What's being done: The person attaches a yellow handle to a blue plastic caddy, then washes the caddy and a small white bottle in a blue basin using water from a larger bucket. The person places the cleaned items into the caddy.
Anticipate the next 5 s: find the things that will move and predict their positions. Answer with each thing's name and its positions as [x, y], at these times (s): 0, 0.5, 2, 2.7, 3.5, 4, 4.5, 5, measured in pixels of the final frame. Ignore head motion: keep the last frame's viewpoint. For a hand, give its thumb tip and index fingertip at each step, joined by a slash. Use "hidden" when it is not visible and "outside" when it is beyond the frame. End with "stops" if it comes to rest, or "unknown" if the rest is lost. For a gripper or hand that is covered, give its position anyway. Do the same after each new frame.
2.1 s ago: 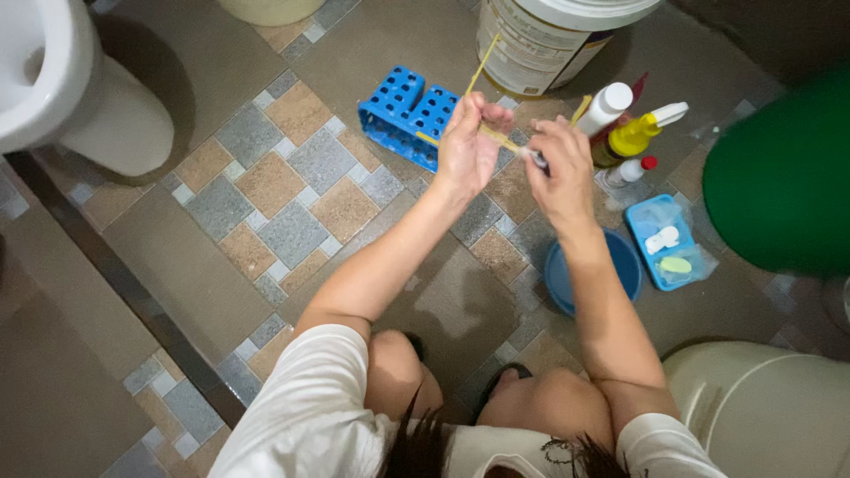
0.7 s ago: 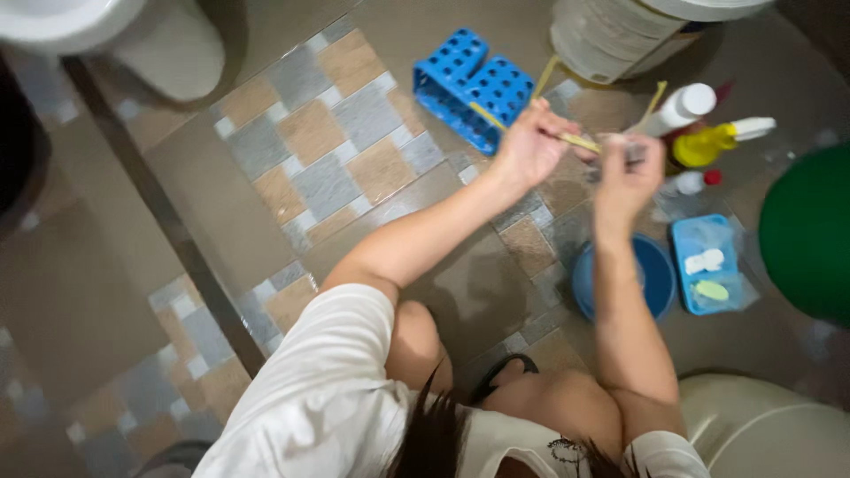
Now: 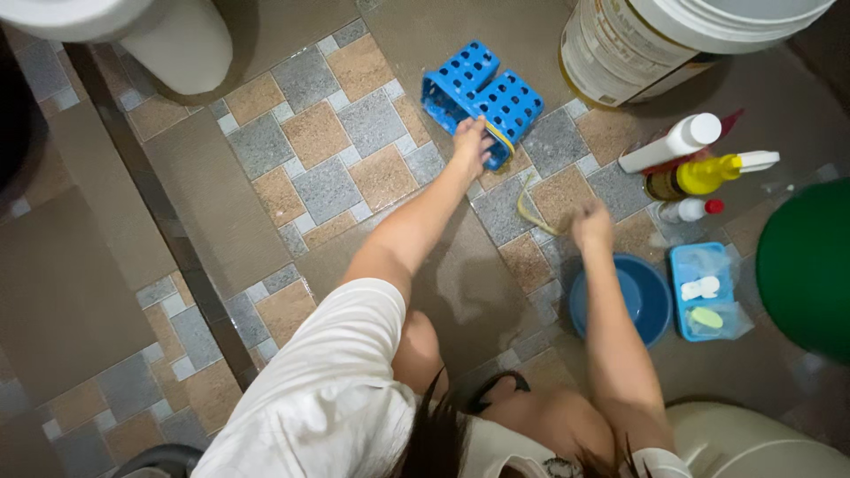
blue plastic caddy: [481, 101] [486, 95] [505, 128] [506, 137] [507, 96] [559, 87] [579, 72] [583, 77]
yellow caddy handle: [498, 134] [497, 122] [530, 160] [525, 156] [535, 139] [527, 140] [537, 132] [533, 142]
small white scrubbing cloth: [571, 220] hidden hidden [542, 176] [549, 147] [529, 159] [533, 145] [539, 154]
left hand: [485, 116]/[483, 117] [483, 119]/[487, 122] [526, 150]/[517, 149] [508, 135]/[523, 143] [515, 87]/[525, 117] [529, 87]/[525, 125] [533, 70]/[532, 116] [521, 55]/[518, 100]
right hand: [575, 202]/[588, 195] [509, 140]/[511, 131] [533, 180]/[542, 169] [525, 181]/[539, 171] [547, 146]/[553, 134] [532, 154]/[534, 151] [537, 143]/[541, 137] [546, 156]/[548, 149]

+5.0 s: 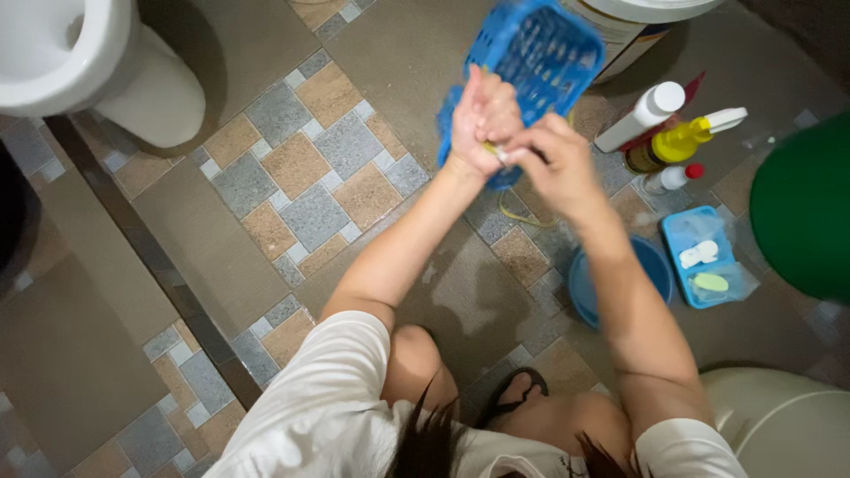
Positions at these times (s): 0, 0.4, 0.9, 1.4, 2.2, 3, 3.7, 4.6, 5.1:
blue plastic caddy: [529, 77] [526, 70] [534, 70] [516, 68] [548, 75] [539, 77] [534, 68] [564, 107] [569, 202]
yellow caddy handle: [518, 218] [518, 218] [518, 218] [518, 218] [518, 218] [518, 218] [518, 218] [518, 218] [431, 153]
yellow caddy handle: [490, 146] [489, 150] [492, 150] [511, 152] [528, 163] [513, 161] [505, 155] [554, 147] [559, 163]
small white scrubbing cloth: [503, 155] [508, 157] [513, 159] [556, 145] [580, 162] [546, 169] [540, 160] [618, 125] [610, 122]
left hand: [471, 63]/[475, 107] [460, 55]/[464, 101] [456, 52]/[459, 97] [441, 49]/[445, 96] [461, 52]/[462, 103] [463, 56]/[464, 103] [445, 49]/[449, 97] [505, 76]/[508, 104] [522, 138]/[526, 154]
right hand: [510, 156]/[511, 149] [520, 156]/[518, 148] [526, 166]/[522, 159] [561, 153]/[560, 146] [582, 159]/[578, 155] [544, 166]/[542, 164] [546, 161]/[551, 152] [627, 107]/[624, 103] [621, 112]/[617, 111]

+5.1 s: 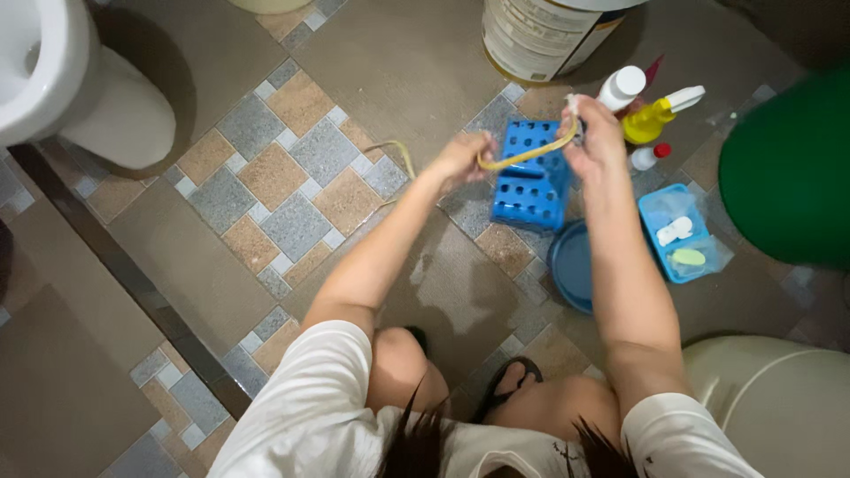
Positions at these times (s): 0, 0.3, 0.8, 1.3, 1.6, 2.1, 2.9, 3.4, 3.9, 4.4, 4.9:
yellow caddy handle: [529, 155] [562, 121] [547, 88] [546, 67] [581, 74] [540, 113] [558, 91] [530, 108] [519, 155] [534, 113] [483, 120]
small white scrubbing cloth: [572, 112] [597, 115] [563, 93] [537, 115] [551, 101] [561, 101] [612, 82] [558, 102] [555, 101] [552, 100] [557, 132]
left hand: [490, 134]/[496, 150] [525, 144]/[534, 141] [511, 109]/[531, 97] [521, 111]/[535, 89] [546, 129]/[538, 90] [546, 133]/[553, 96] [527, 145]/[537, 95] [524, 151]/[536, 97] [530, 133]/[543, 116] [530, 129]/[539, 133] [473, 92]/[489, 103]
right hand: [581, 101]/[577, 100] [607, 96]/[608, 94] [561, 88]/[563, 80] [532, 113]/[537, 102] [558, 94]/[563, 92] [555, 105]/[562, 100] [594, 80]/[604, 79] [567, 90]/[576, 82] [527, 125]/[532, 115] [549, 86]/[551, 87] [572, 101]/[569, 106]

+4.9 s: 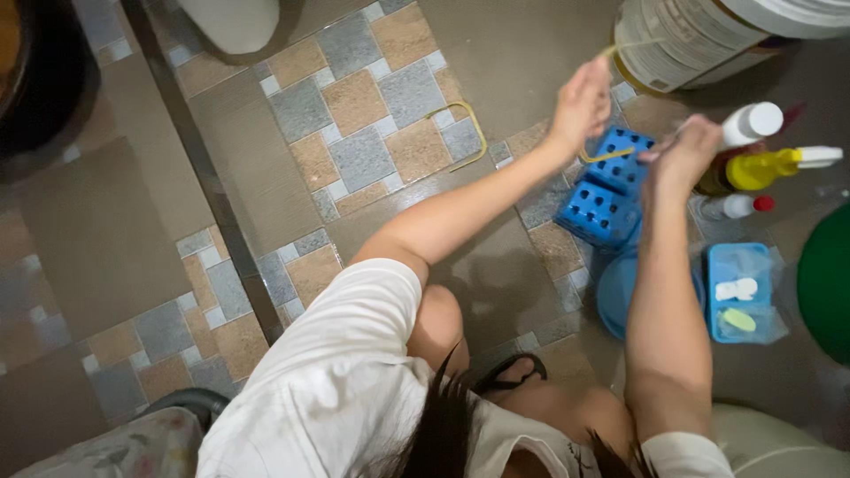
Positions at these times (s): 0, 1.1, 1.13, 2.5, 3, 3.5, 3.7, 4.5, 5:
blue plastic caddy: [608, 189] [616, 179] [619, 176] [587, 204] [640, 180] [568, 151] [568, 145] [573, 154] [573, 154]
yellow caddy handle: [474, 123] [466, 134] [462, 134] [535, 145] [576, 105] [505, 103] [502, 96] [602, 250] [657, 263]
yellow caddy handle: [595, 106] [474, 112] [464, 116] [561, 147] [623, 104] [542, 107] [544, 103] [666, 237] [720, 243]
small white scrubbing cloth: [664, 143] hidden hidden hidden [667, 125] [669, 182] [669, 202] [671, 269] [707, 265]
round blue basin: [644, 295] [644, 295] [644, 295] [644, 295] [644, 295] [652, 286] [632, 274] [634, 230] [634, 230]
left hand: [598, 73]/[608, 89] [472, 154]/[466, 149] [473, 154]/[467, 150] [565, 183]/[567, 159] [610, 157]/[607, 131] [541, 134]/[538, 112] [543, 121]/[531, 104] [635, 256]/[633, 255] [668, 285]/[671, 278]
right hand: [695, 114]/[688, 120] [633, 191]/[642, 184] [632, 190]/[644, 181] [572, 163]/[578, 151] [667, 121]/[675, 119] [681, 292]/[699, 306] [663, 286]/[678, 306] [679, 250]/[679, 251] [707, 259]/[706, 258]

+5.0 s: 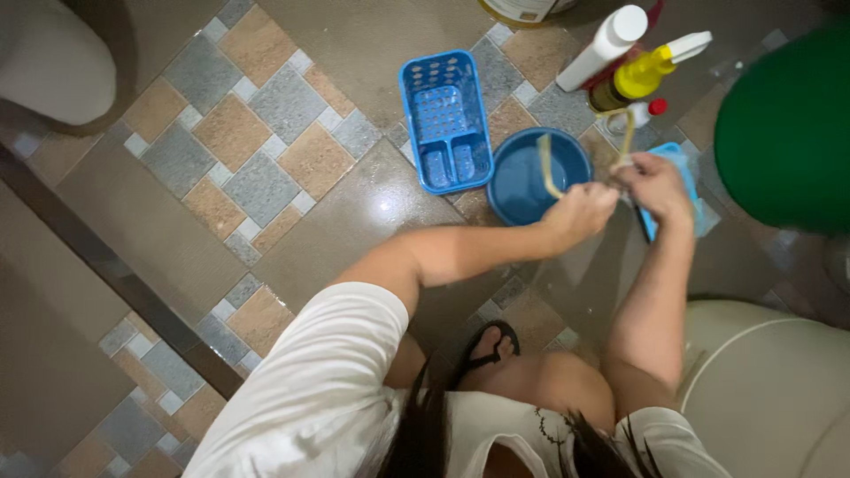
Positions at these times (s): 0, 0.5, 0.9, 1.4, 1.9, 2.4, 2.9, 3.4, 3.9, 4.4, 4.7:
blue plastic caddy: [445, 122] [445, 122] [450, 120] [478, 118] [487, 113] [476, 102] [464, 134] [464, 150] [478, 129] [504, 115] [504, 127]
yellow caddy handle: [579, 190] [588, 165] [536, 143] stops
yellow caddy handle: [619, 159] [581, 192] [544, 179] stops
small white scrubbing cloth: [622, 178] [592, 191] [558, 135] [457, 99] [458, 96] [458, 104] [448, 131] [452, 140] [453, 102] [477, 67] [480, 87]
left hand: [591, 210]/[593, 202] [544, 207]/[542, 201] [420, 122]/[400, 108] [451, 149]/[445, 107] [448, 144]/[442, 99] [439, 134]/[430, 80] [433, 147]/[430, 108] [444, 157]/[437, 135] [451, 158]/[456, 133] [472, 146]/[474, 118] [475, 145]/[472, 107]
right hand: [620, 173]/[619, 171] [582, 182]/[592, 182] [564, 134]/[571, 113] [458, 103]/[454, 100] [452, 100]/[452, 97] [455, 126]/[453, 98] [447, 155]/[447, 134] [441, 139]/[436, 136] [447, 100]/[451, 93] [464, 63]/[470, 58] [476, 96]/[476, 92]

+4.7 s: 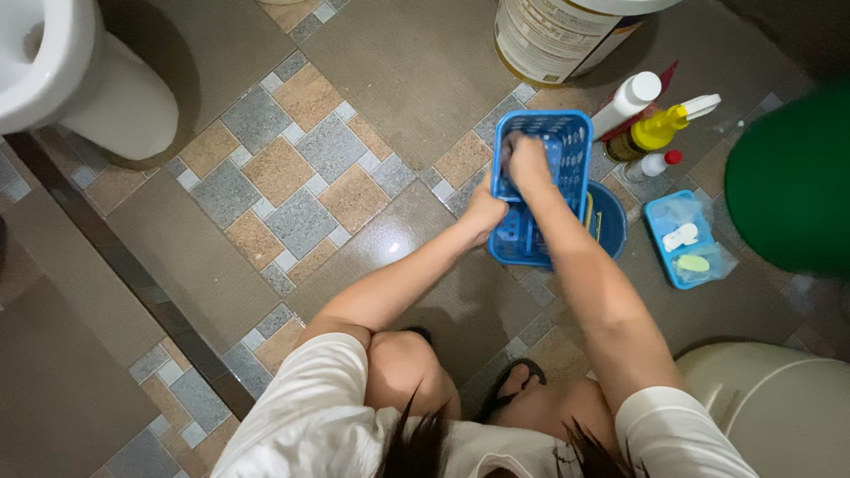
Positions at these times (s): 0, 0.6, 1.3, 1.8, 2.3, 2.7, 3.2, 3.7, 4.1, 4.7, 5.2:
blue plastic caddy: [539, 186] [545, 194] [537, 200] [530, 159] [564, 150] [574, 172] [581, 180] [580, 167] [588, 162] [597, 142] [591, 135]
small white scrubbing cloth: [511, 146] [527, 154] [517, 154] [584, 136] [584, 165] [585, 156] [569, 163] [593, 121] [598, 110] [594, 83] [563, 121]
left hand: [508, 200]/[506, 165] [515, 194]/[510, 154] [502, 198]/[499, 165] [507, 131]/[528, 109] [566, 130]/[578, 99] [557, 146]/[588, 120] [560, 143]/[598, 121] [558, 145]/[588, 108] [552, 145]/[577, 106] [554, 132]/[570, 91] [546, 120]/[558, 81]
right hand: [507, 154]/[508, 150] [523, 138]/[522, 135] [515, 143]/[518, 142] [585, 149]/[581, 139] [583, 175]/[584, 167] [582, 160]/[582, 156] [566, 166]/[566, 166] [591, 122]/[588, 117] [589, 115]/[589, 109] [588, 91]/[588, 83] [564, 130]/[560, 120]

